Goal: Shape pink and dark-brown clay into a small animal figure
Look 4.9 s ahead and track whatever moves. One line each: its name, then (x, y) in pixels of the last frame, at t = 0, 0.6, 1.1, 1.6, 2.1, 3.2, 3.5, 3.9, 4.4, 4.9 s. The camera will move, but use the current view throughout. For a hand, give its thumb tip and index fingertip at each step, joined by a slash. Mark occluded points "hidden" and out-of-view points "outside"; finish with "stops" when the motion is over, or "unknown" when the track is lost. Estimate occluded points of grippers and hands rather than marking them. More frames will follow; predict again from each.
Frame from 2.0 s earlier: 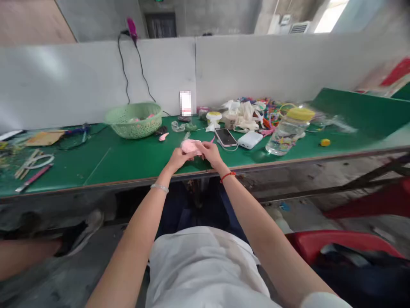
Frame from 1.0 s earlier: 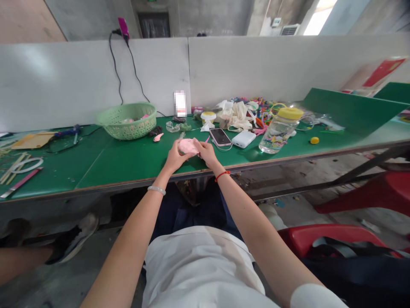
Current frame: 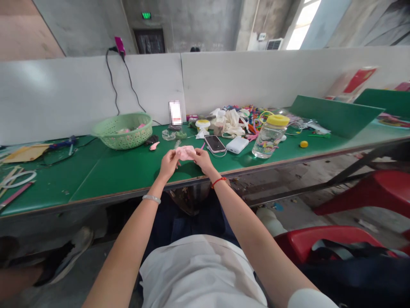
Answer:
right hand: (185, 150)/(193, 157) (187, 148)/(193, 156) (188, 146)/(192, 160) (184, 150)/(186, 160) (183, 154)/(184, 145) (192, 144)/(186, 147) (183, 154)/(182, 147) (183, 155)/(185, 161) (186, 150)/(186, 156) (182, 156)/(188, 159)

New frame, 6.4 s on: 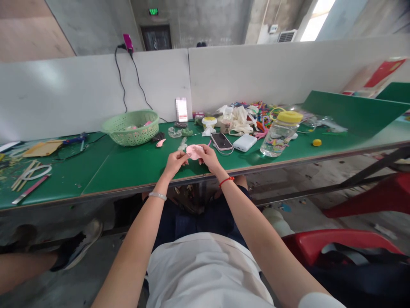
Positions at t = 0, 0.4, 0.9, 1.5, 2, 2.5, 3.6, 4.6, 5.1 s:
left hand: (193, 153)/(187, 159) (192, 150)/(189, 159) (194, 151)/(191, 163) (190, 149)/(190, 162) (194, 153)/(189, 164) (189, 148)/(184, 163) (187, 147)/(185, 156) (187, 149)/(190, 142) (192, 152)/(188, 140)
right hand: (193, 147)/(193, 148) (192, 147)/(193, 152) (195, 145)/(198, 154) (194, 146)/(198, 155) (191, 149)/(195, 157) (190, 150)/(195, 157) (193, 147)/(196, 155) (197, 145)/(198, 153) (200, 142)/(202, 152)

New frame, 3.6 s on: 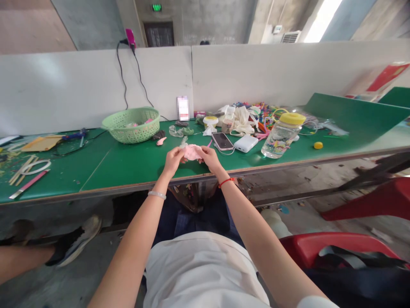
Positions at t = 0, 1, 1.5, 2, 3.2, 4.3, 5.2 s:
left hand: (188, 146)/(185, 155) (187, 148)/(190, 141) (192, 151)/(189, 139) (196, 155)/(185, 140) (210, 157)/(189, 145) (210, 155)/(196, 144) (182, 144)/(194, 147)
right hand: (194, 147)/(196, 154) (198, 144)/(198, 152) (201, 141)/(202, 151) (201, 141)/(201, 150) (199, 142)/(199, 151) (197, 144)/(200, 153) (194, 150)/(193, 145)

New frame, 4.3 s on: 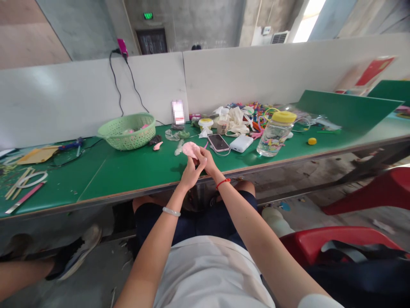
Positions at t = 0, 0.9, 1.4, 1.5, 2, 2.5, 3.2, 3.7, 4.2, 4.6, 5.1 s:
flattened pink clay piece: (191, 150) (192, 151) (188, 154) (187, 155) (187, 158) (188, 157) (188, 159) (188, 159) (189, 160) (186, 159) (194, 156)
left hand: (206, 157)/(192, 147) (178, 148)/(191, 151) (188, 153)/(186, 148) (189, 152)/(187, 147) (188, 150)/(187, 150) (187, 150)/(188, 151) (187, 150)/(189, 151) (189, 152)/(191, 152) (186, 149)/(191, 152) (183, 149)/(186, 149) (198, 163)/(196, 151)
right hand: (193, 147)/(196, 156) (191, 154)/(189, 149) (196, 148)/(192, 148) (191, 151)/(191, 152) (190, 155)/(191, 153) (192, 147)/(189, 156) (187, 156)/(189, 161) (187, 158)/(187, 161) (187, 158)/(187, 161) (186, 159)/(186, 160) (195, 147)/(196, 154)

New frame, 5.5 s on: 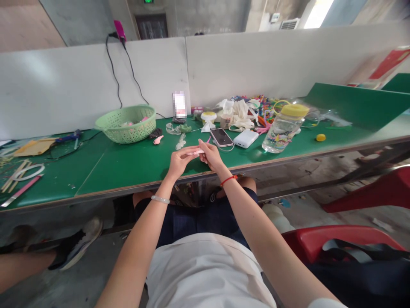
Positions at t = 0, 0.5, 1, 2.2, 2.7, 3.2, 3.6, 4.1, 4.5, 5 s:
left hand: (199, 154)/(199, 150) (192, 147)/(191, 146) (191, 148)/(189, 148) (193, 148)/(192, 148) (189, 148)/(191, 148) (191, 149)/(190, 147) (191, 148)/(189, 149) (186, 145)/(188, 143) (190, 148)/(191, 148) (189, 146)/(189, 150)
right hand: (198, 139)/(198, 151) (193, 147)/(195, 150) (192, 147)/(195, 153) (193, 146)/(197, 153) (195, 144)/(198, 152) (194, 144)/(194, 151) (191, 149)/(196, 154) stops

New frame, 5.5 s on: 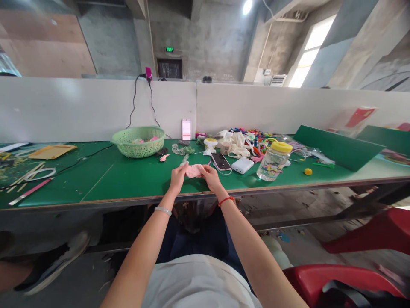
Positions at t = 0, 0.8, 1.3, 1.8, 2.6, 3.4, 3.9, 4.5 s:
flattened pink clay piece: (193, 171) (196, 168) (196, 170) (197, 165) (200, 163) (197, 166) stops
left hand: (190, 162)/(191, 168) (190, 166)/(190, 163) (192, 167)/(193, 168) (191, 164)/(193, 168) (191, 171)/(197, 169) (190, 176)/(198, 175) stops

